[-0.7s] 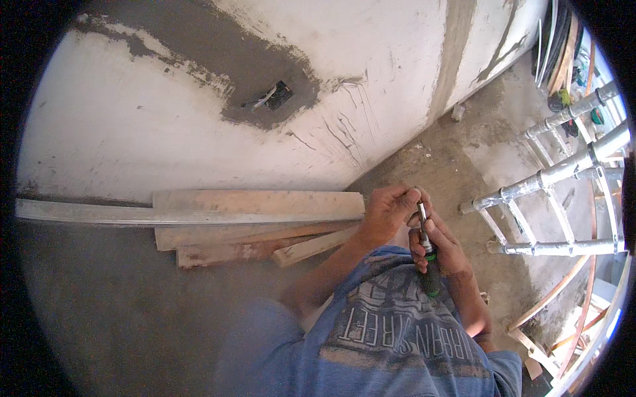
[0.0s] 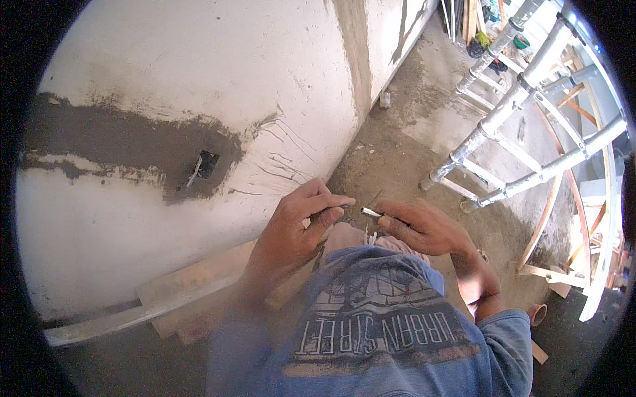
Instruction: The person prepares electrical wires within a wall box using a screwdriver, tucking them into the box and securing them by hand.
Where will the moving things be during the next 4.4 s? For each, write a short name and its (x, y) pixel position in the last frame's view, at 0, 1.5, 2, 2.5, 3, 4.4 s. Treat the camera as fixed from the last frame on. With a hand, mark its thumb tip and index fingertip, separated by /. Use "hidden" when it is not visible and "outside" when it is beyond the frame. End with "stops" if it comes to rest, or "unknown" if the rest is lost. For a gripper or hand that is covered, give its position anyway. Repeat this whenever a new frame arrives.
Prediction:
green and black screwdriver: (402, 222) (278, 243) (244, 223) (227, 216) (228, 214) (229, 211)
small metal screw: (349, 206) (237, 223) (214, 193) (202, 180) stops
left hand: (342, 213)/(349, 201) (232, 221)/(243, 224) (216, 196)/(224, 194) (206, 184)/(211, 180) stops
right hand: (385, 223)/(377, 213) (258, 234)/(261, 239) (229, 206)/(224, 197) (214, 198)/(214, 189) stops

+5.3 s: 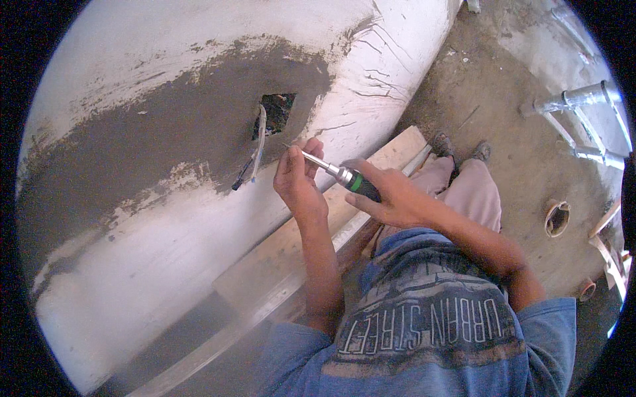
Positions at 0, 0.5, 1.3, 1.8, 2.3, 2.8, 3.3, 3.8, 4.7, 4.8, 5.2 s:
green and black screwdriver: (352, 180) (344, 178) (343, 175) (340, 176) (341, 173) (342, 176) (344, 174) (343, 176) (344, 173) (336, 181) (342, 176)
small metal screw: (288, 147) (280, 139) (278, 139) (279, 137) (274, 136) (275, 137) (276, 136) (283, 137) (277, 136) stops
left hand: (293, 148)/(300, 142) (276, 142)/(286, 131) (276, 145)/(283, 132) (278, 145)/(283, 131) (277, 144)/(277, 128) (281, 146)/(280, 127) (279, 143)/(277, 127) (284, 146)/(283, 130) (284, 150)/(303, 140) (279, 152)/(297, 143) (282, 145)/(299, 147)
right hand: (354, 195)/(347, 164) (376, 211)/(356, 168) (376, 207)/(356, 163) (375, 213)/(351, 167) (373, 206)/(353, 167) (376, 212)/(354, 168) (376, 207)/(355, 165) (373, 202)/(354, 171) (373, 212)/(361, 167) (369, 219)/(356, 175) (380, 216)/(362, 172)

